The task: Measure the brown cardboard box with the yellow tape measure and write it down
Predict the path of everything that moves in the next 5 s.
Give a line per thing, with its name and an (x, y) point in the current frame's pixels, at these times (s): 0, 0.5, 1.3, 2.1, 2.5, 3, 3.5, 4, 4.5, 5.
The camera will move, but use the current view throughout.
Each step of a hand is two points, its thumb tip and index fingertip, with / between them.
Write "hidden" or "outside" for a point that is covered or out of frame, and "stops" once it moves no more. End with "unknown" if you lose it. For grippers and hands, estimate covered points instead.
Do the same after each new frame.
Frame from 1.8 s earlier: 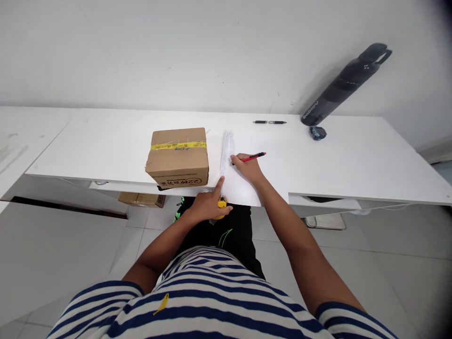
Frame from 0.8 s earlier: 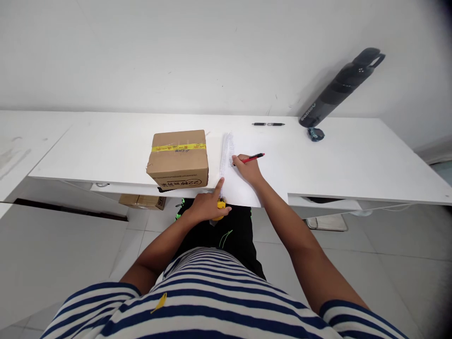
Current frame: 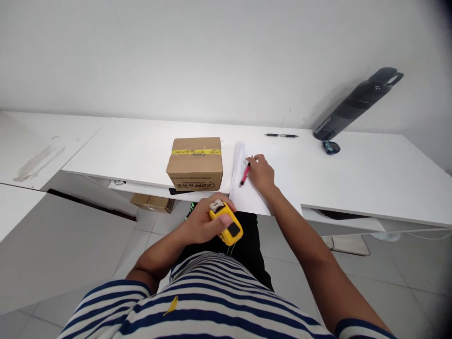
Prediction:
yellow tape measure: (227, 223) (217, 197) (245, 145) (232, 147) (233, 166) (192, 179) (209, 184) (217, 203) (225, 212) (247, 215)
left hand: (230, 215)/(233, 211) (191, 195)/(205, 175) (147, 151)/(140, 162) (180, 151)/(174, 158) (176, 128)/(175, 135) (198, 137)/(195, 144) (197, 154)/(199, 153) (230, 211)/(221, 192) (234, 230)/(227, 191) (254, 234)/(253, 192)
right hand: (247, 164)/(246, 161) (205, 219)/(219, 187) (246, 153)/(249, 127) (234, 155)/(232, 135) (221, 175)/(230, 153) (169, 188)/(188, 167) (203, 192)/(215, 179) (235, 195)/(227, 176) (248, 172)/(240, 158) (266, 231)/(252, 186)

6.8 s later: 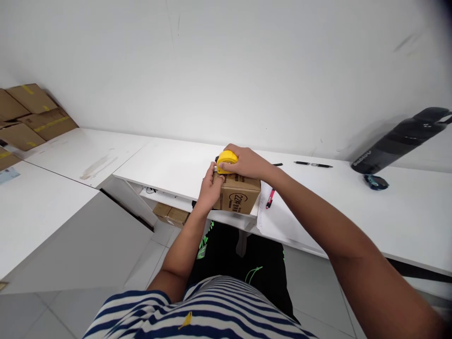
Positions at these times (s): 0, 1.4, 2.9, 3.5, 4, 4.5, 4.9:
yellow tape measure: (226, 161) (281, 167) (276, 166) (297, 192) (265, 230) (268, 225) (269, 226)
red pen: (270, 198) (270, 198) (270, 198) (270, 198) (270, 198) (284, 194) (295, 192)
right hand: (220, 166)/(222, 160) (279, 170)/(273, 156) (276, 173)/(270, 160) (289, 210)/(316, 183) (291, 193)/(284, 184) unknown

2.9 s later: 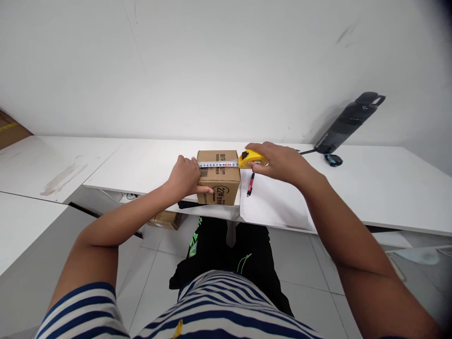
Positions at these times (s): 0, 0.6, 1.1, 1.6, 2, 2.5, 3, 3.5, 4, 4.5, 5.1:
yellow tape measure: (251, 158) (270, 180) (248, 221) (251, 215) (252, 216) (252, 217) (252, 217) (252, 217) (252, 217) (252, 217) (246, 196)
red pen: (251, 184) (251, 184) (251, 184) (263, 181) (272, 179) (272, 180) (273, 180) (273, 181) (274, 179) (273, 180) (264, 194)
left hand: (217, 194)/(199, 163) (238, 231)/(213, 162) (260, 232)/(252, 214) (261, 227)/(258, 203) (263, 228)/(259, 204) (262, 229)/(259, 206) (262, 229)/(260, 208) (262, 229)/(260, 208) (263, 229)/(260, 208) (261, 230)/(258, 208) (239, 213)/(247, 189)
right hand: (252, 164)/(245, 153) (265, 199)/(284, 170) (267, 182)/(261, 174) unknown

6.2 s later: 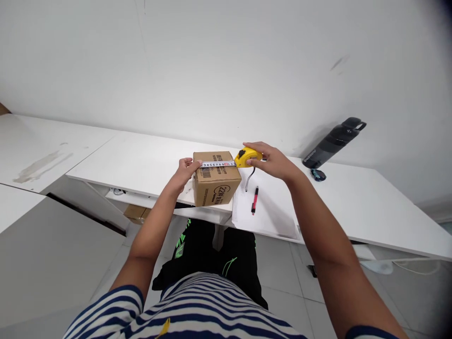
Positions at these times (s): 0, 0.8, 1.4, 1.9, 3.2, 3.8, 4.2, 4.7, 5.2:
yellow tape measure: (247, 156) (245, 161) (245, 185) (232, 185) (263, 177) (252, 173) (227, 192) (237, 188) (261, 172)
left hand: (201, 162)/(192, 161) (198, 163)/(189, 173) (205, 140)/(202, 150) (216, 148)/(208, 154) unknown
right hand: (247, 161)/(242, 145) (247, 164)/(240, 148) (235, 192)/(232, 180) (226, 190)/(227, 174) (245, 185)/(273, 172) (245, 173)/(257, 164) (220, 204)/(234, 179) (231, 201)/(237, 175) (256, 181)/(254, 165)

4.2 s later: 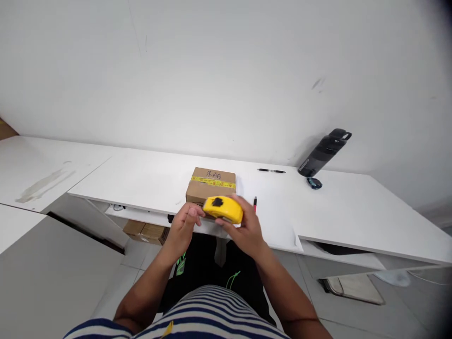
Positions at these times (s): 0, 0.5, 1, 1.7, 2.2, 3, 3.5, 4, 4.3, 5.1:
brown cardboard box: (211, 187) (211, 187) (211, 187) (211, 187) (211, 187) (202, 175) (202, 175) (202, 170) stops
yellow tape measure: (223, 208) (232, 204) (257, 186) (259, 184) (259, 184) (309, 205) (305, 199) (309, 200) stops
red pen: (255, 203) (255, 203) (255, 203) (255, 203) (255, 203) (255, 203) (255, 203) (254, 194) (265, 198) (262, 198)
left hand: (194, 209)/(200, 218) (210, 192)/(200, 203) (201, 175)/(197, 184) (202, 174)/(198, 179) (201, 171)/(197, 174) (185, 178)/(189, 173) (184, 176)/(188, 171) (231, 212)/(228, 195) (238, 226)/(241, 215) (239, 223)/(242, 216)
right hand: (219, 219)/(231, 194) (230, 215)/(233, 191) (254, 194)/(251, 178) (254, 193)/(252, 179) (254, 194)/(256, 177) (308, 209)/(310, 199) (294, 201)/(299, 193) (256, 198)/(250, 196) (250, 191)/(251, 196) (246, 197)/(249, 208)

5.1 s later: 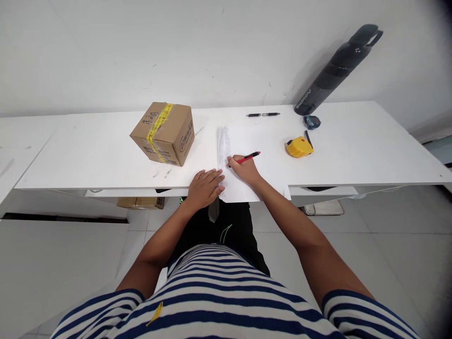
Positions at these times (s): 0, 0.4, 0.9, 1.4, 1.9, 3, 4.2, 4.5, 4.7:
brown cardboard box: (163, 134) (163, 134) (163, 134) (163, 134) (163, 134) (187, 153) stops
yellow tape measure: (299, 147) (299, 147) (299, 147) (299, 147) (299, 147) (297, 137) (243, 131) (234, 136) (234, 137)
red pen: (245, 159) (246, 159) (246, 158) (246, 158) (247, 161) (231, 156) stops
left hand: (222, 187)/(225, 178) (222, 187)/(225, 178) (222, 187)/(224, 177) (222, 186)/(224, 178) (222, 186)/(222, 180) (177, 164)/(179, 145) (162, 132)/(157, 141) (170, 138)/(164, 147) (167, 138)/(162, 155)
right hand: (227, 157)/(231, 168) (228, 158)/(231, 168) (229, 158)/(232, 169) (230, 157)/(231, 168) (230, 157)/(231, 168) (308, 132)/(292, 132) (252, 115)/(245, 120) (241, 121)/(236, 125) (242, 123)/(238, 125)

